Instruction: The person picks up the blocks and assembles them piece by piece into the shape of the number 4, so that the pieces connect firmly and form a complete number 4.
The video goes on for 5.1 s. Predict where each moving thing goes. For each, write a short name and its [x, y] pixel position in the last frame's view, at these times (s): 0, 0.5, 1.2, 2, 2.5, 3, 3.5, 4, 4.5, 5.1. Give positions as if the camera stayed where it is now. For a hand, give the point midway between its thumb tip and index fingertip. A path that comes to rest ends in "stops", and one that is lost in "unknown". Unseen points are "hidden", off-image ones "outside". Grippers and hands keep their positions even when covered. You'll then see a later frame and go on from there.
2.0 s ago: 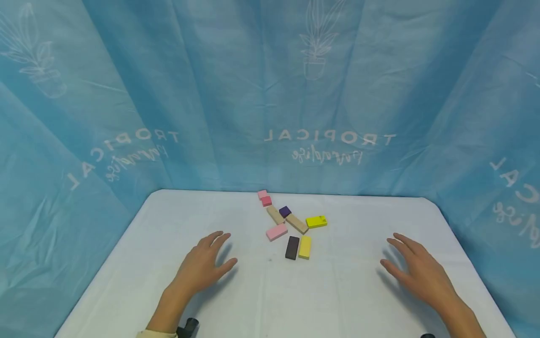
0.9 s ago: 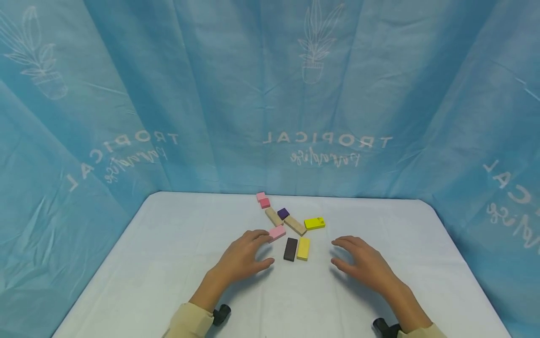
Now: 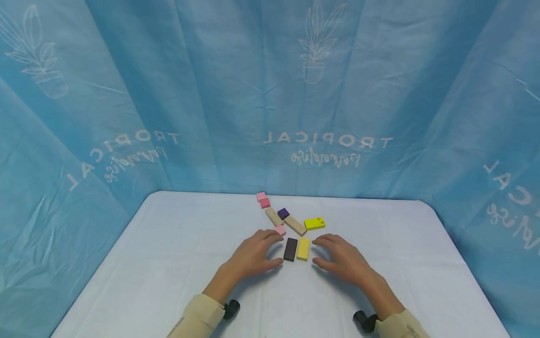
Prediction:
dark brown rectangular block: [290, 249] [290, 249] [290, 250] [290, 250] [290, 253] [294, 263] [295, 273] [294, 278] [295, 283] [294, 287]
left hand: [278, 249] [283, 249] [286, 248] [286, 250] [287, 254] [291, 263] [293, 273] [291, 278] [292, 283] [291, 288]

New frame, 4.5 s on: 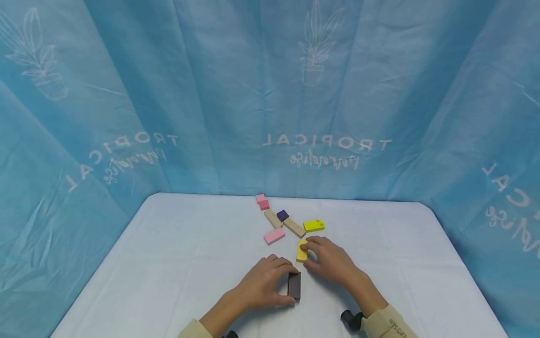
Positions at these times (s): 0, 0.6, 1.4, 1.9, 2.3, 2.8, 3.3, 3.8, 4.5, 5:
left hand: [291, 285] [290, 291] [290, 293] [290, 294] [290, 294] [291, 295] [292, 291] [285, 271] [273, 244] [274, 230]

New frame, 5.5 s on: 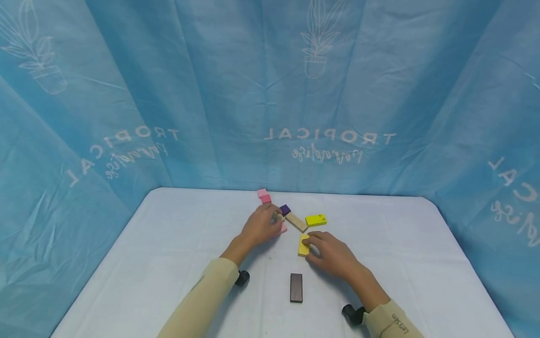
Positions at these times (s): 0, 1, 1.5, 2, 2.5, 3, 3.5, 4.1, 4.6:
left hand: [275, 218] [277, 206] stops

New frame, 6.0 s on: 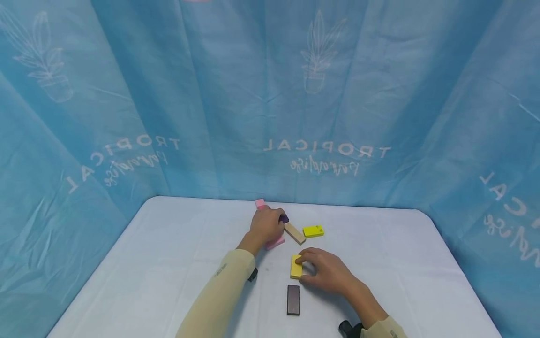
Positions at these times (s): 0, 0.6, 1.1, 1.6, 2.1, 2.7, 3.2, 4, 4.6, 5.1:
small purple square block: [284, 219] [284, 218] [285, 218] [285, 218] [284, 218] [283, 219] [283, 218] [284, 216] [287, 225] [290, 233]
left hand: [278, 219] [278, 218] [278, 218] [277, 218] [278, 219] [277, 219] [276, 219] [277, 217] [280, 225] [283, 234]
right hand: [292, 270] [289, 273] [287, 275] [283, 286] [284, 290] stops

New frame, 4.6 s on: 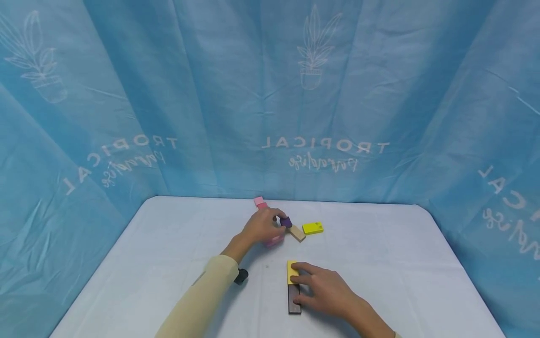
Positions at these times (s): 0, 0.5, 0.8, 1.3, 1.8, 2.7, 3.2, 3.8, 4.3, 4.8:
small purple square block: [286, 223] [289, 231] [290, 239] [290, 249] [293, 254] stops
left hand: [279, 223] [282, 232] [283, 239] [284, 250] [285, 254] [285, 257] [281, 243] [271, 235] [270, 237] [266, 238]

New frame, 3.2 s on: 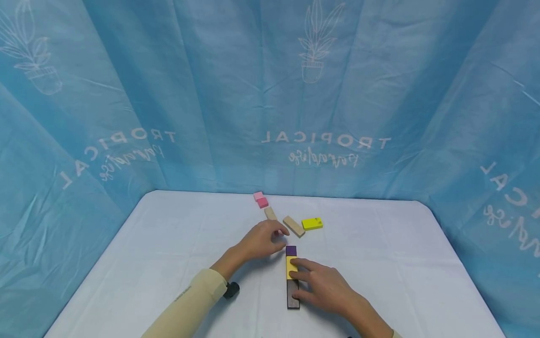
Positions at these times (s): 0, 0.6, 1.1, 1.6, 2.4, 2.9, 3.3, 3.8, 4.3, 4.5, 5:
long pink rectangular block: [275, 232] [275, 232] [275, 232] [273, 233] [275, 238] [273, 247] [273, 251] [275, 251] stops
left hand: [280, 239] [270, 230] [270, 233] [266, 234] [268, 238] [265, 248] [266, 252] [268, 251] [268, 251] [269, 251] [281, 262]

